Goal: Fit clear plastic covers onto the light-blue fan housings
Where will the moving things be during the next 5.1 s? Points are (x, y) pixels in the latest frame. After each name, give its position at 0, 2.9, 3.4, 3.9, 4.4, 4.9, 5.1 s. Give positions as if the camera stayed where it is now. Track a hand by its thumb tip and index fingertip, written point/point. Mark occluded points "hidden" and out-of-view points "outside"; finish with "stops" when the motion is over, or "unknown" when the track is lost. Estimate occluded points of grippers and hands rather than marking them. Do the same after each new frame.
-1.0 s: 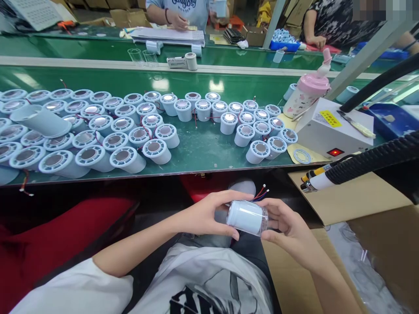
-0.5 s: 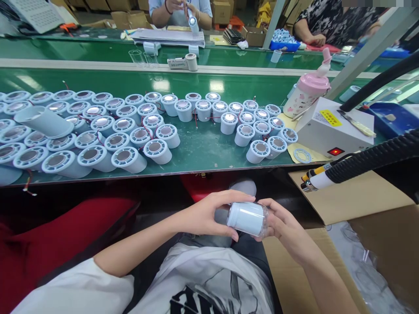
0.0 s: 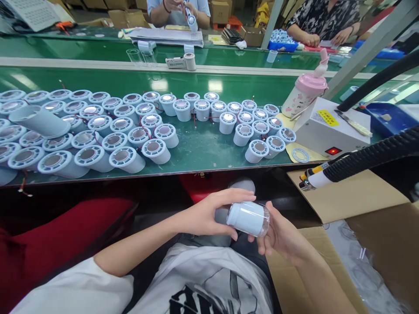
light-blue fan housing: (246, 218) (231, 85) stops
light-blue fan housing: hidden (212, 159) (214, 146) (231, 201) (239, 199) (240, 197) (243, 201)
clear plastic cover: hidden hidden (258, 207) (253, 190) (251, 203) stops
left hand: (239, 245)/(258, 202) (214, 164)/(208, 147) (226, 150)/(217, 142) (243, 198)/(244, 196) (242, 221)/(249, 189) (243, 216)/(248, 185) (246, 220)/(249, 188)

